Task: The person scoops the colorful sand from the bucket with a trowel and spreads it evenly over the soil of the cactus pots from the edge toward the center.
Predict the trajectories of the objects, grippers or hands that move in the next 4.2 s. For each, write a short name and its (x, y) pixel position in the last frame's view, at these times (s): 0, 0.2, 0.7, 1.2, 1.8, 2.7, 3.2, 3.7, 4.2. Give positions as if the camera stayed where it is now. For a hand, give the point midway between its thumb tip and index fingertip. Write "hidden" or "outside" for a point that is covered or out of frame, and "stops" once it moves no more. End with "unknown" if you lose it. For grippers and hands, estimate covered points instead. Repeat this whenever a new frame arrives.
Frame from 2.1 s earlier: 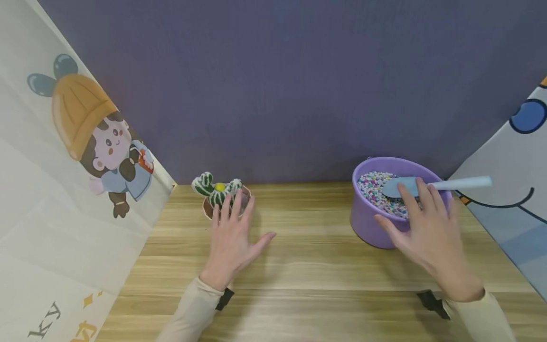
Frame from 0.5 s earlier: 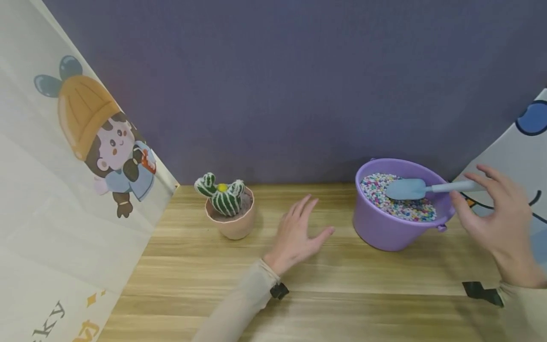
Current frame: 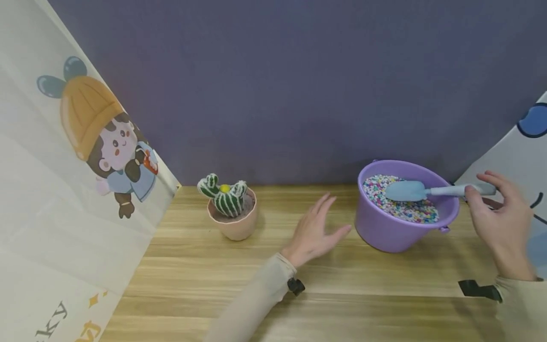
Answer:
light blue trowel: (437, 191) (436, 197) (436, 198) (436, 197) (438, 198) (458, 200) (471, 201) (438, 203) (432, 202)
left hand: (346, 211) (354, 208) (369, 203) (374, 193) (382, 195) stops
right hand: (484, 181) (474, 186) (466, 196) stops

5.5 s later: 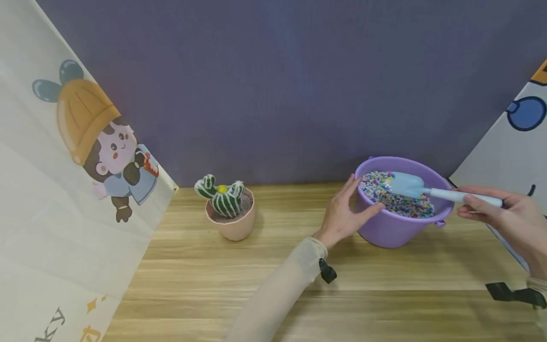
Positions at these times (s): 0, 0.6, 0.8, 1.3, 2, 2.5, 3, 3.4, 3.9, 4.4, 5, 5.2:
light blue trowel: (438, 193) (441, 190) (443, 190) (436, 190) (418, 191) (400, 188) (388, 188) (376, 194) (361, 198) (344, 203) (328, 207) (322, 209)
left hand: (375, 190) (372, 191) (366, 191) (348, 194) (320, 195) (308, 198) (299, 201) (289, 203) (275, 207) (258, 211) (229, 211) (216, 209)
right hand: (468, 195) (474, 192) (475, 191) (468, 191) (448, 194) (431, 189) (418, 190) (407, 194) (392, 198) (371, 203) (350, 207) (344, 208)

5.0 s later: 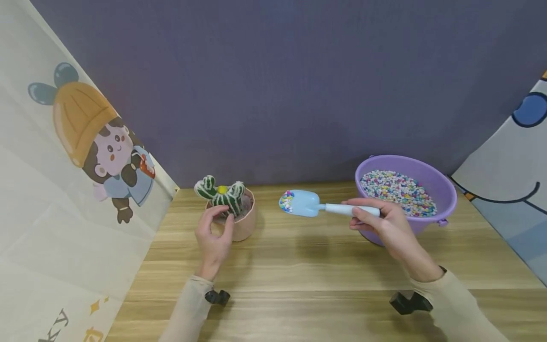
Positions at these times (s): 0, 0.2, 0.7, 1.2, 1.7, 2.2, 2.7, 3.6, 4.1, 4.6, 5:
light blue trowel: (329, 207) (323, 209) (311, 209) (300, 204) (288, 201) (278, 199) (275, 200) (272, 198) stops
left hand: (229, 212) (216, 210) (217, 208) (217, 208) (217, 209) stops
right hand: (351, 207) (345, 209) (334, 208) (322, 202) (309, 198) (297, 195) (289, 194) (284, 191) (282, 191) (281, 190) (279, 186)

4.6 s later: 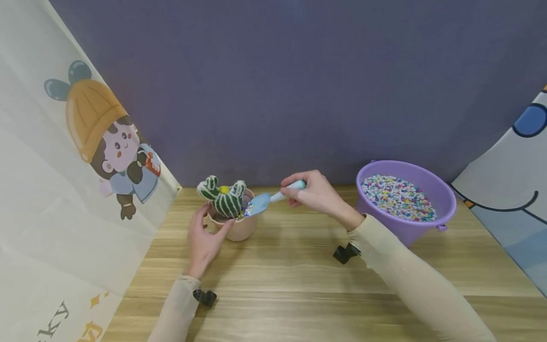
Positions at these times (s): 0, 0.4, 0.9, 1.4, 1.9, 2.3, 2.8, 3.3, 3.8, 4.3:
light blue trowel: (273, 198) (273, 196) (274, 196) (278, 197) (283, 205) (285, 205) (295, 197) (314, 192) (341, 187) (361, 186)
left hand: (222, 212) (223, 210) (224, 212) (227, 216) (226, 215) (227, 214) (229, 214) (224, 213) (218, 213) (242, 221)
right hand: (284, 190) (281, 186) (283, 186) (287, 192) (296, 206) (299, 207) (311, 198) (333, 193) (361, 189) (384, 188)

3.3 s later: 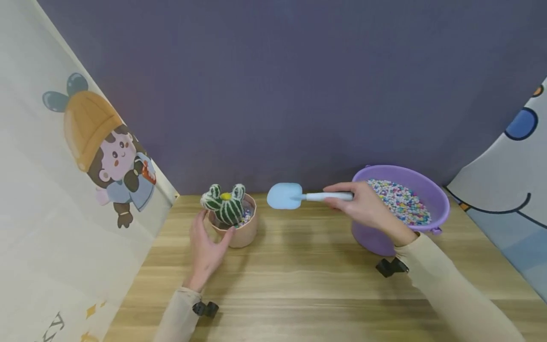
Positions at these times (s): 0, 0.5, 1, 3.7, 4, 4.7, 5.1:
light blue trowel: (309, 197) (336, 192) (355, 190) (453, 197) (439, 199) (422, 201) (422, 201)
left hand: (220, 219) (214, 219) (238, 227) (368, 199) stops
right hand: (328, 197) (355, 193) (378, 192) (483, 189) (461, 193) (442, 199) (444, 199)

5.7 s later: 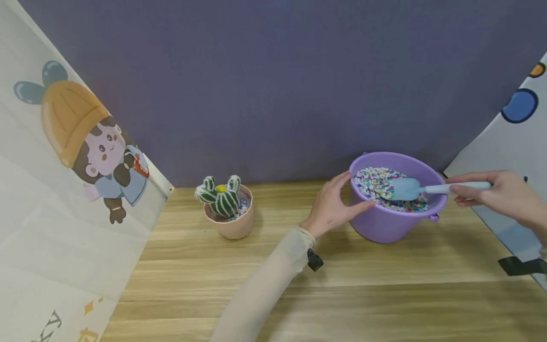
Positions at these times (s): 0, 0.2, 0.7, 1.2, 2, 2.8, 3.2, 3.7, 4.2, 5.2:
light blue trowel: (432, 188) (434, 189) (435, 187) (435, 184) (418, 184) (404, 186) (393, 188) (385, 189) (379, 191) (355, 192)
left hand: (366, 186) (366, 186) (366, 186) (366, 186) (347, 192) (329, 199) (320, 201) (312, 205) (303, 207) (281, 210)
right hand: (458, 184) (460, 185) (459, 185) (461, 182) (444, 184) (430, 187) (419, 188) (412, 189) (405, 190) (379, 192)

